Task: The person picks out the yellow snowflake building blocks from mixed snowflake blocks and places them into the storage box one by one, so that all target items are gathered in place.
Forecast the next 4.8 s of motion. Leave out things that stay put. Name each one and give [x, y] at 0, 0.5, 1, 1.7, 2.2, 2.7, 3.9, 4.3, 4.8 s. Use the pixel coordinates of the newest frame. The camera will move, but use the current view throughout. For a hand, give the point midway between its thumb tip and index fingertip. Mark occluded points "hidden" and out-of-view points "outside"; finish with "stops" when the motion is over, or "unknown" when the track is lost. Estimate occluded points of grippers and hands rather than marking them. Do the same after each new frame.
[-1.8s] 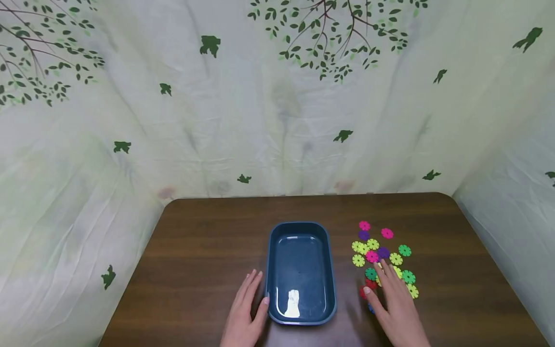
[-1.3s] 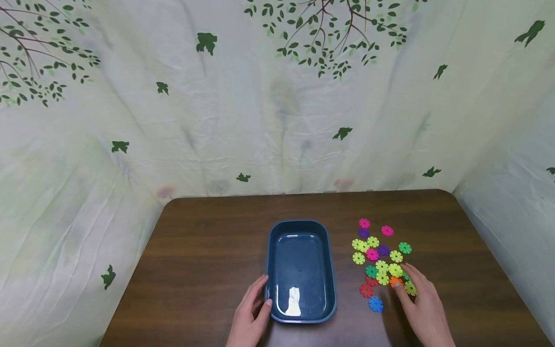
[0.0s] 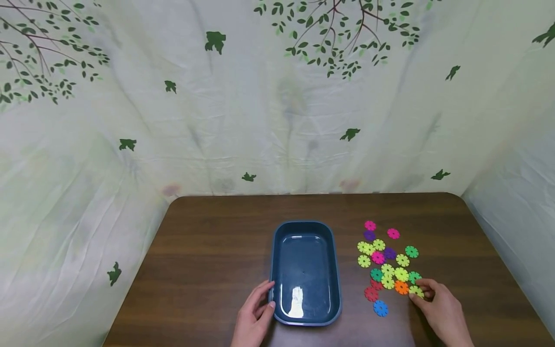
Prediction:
yellow snowflake block: [416, 291] [416, 293] [411, 293] [393, 280] [377, 273] [358, 263] [316, 265] [310, 264] [300, 267]
right hand: [404, 288] [401, 290] [403, 288] [389, 279] [371, 268] [350, 262] [307, 262] [300, 261] [290, 263]

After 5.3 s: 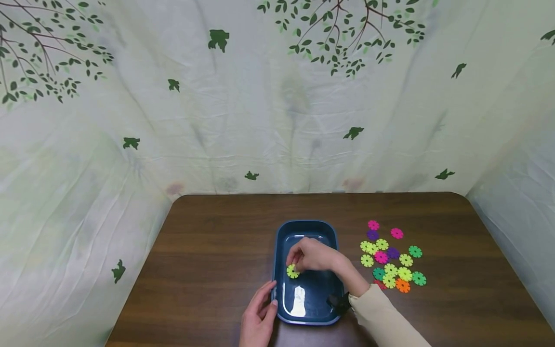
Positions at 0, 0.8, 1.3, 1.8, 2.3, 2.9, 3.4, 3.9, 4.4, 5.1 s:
yellow snowflake block: [293, 271] [289, 283] [289, 289] stops
right hand: [283, 267] [279, 279] [279, 283] [278, 280] [276, 270] [282, 264] [295, 267] [312, 271] [334, 277] [365, 278]

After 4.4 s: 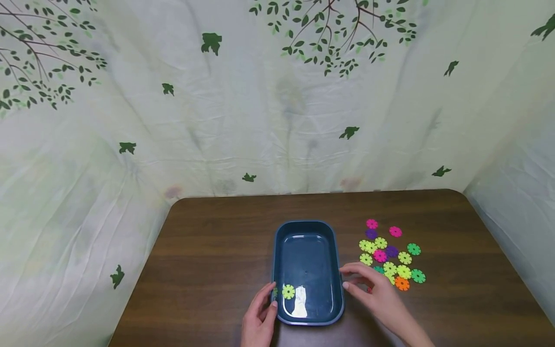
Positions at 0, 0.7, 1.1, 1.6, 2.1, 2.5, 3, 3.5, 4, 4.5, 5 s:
yellow snowflake block: [404, 272] [404, 272] [404, 272] [404, 272] [404, 272] [402, 271] [402, 269] [403, 268] [403, 270] [394, 266] [375, 259]
right hand: [333, 277] [364, 278] [385, 276] [396, 273] [395, 271] [393, 271] [391, 268] [392, 267] [395, 266] [385, 263] [365, 255]

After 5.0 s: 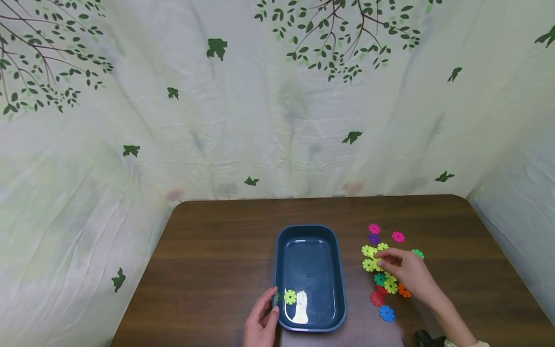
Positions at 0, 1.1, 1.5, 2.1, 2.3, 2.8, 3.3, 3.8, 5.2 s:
yellow snowflake block: [378, 264] [350, 256] [340, 257] [326, 259] [321, 258] [311, 262] [300, 266] [292, 274] [290, 282]
right hand: [368, 260] [340, 253] [331, 255] [316, 256] [311, 256] [301, 259] [292, 261] [283, 269] [282, 274]

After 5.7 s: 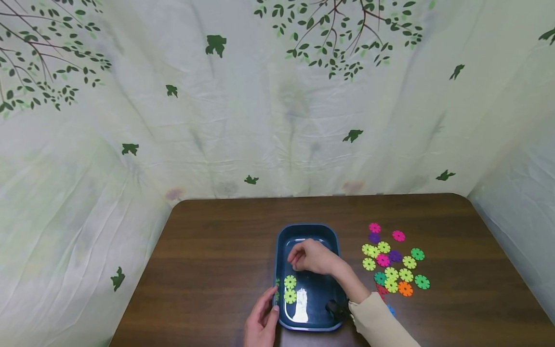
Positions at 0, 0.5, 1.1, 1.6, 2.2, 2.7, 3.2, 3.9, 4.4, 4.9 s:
right hand: [283, 265] [286, 261] [300, 261] [318, 260] [344, 271] [366, 276] [379, 280] [382, 283] [384, 282] [378, 274]

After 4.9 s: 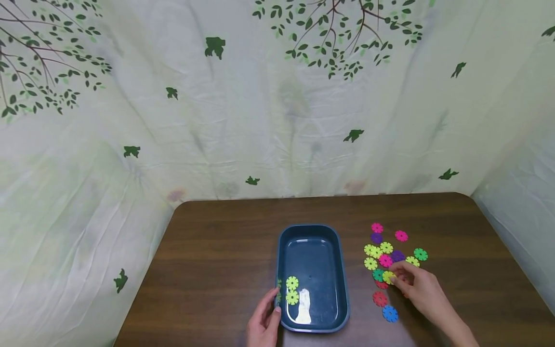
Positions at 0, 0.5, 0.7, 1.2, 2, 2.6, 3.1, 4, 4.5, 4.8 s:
yellow snowflake block: [389, 277] [378, 271] [374, 269] [360, 263] [338, 257] [322, 258] [312, 259] [293, 260] [292, 264] [292, 269]
right hand: [381, 275] [370, 268] [367, 266] [354, 261] [329, 254] [313, 255] [303, 254] [287, 256] [286, 261] [286, 264]

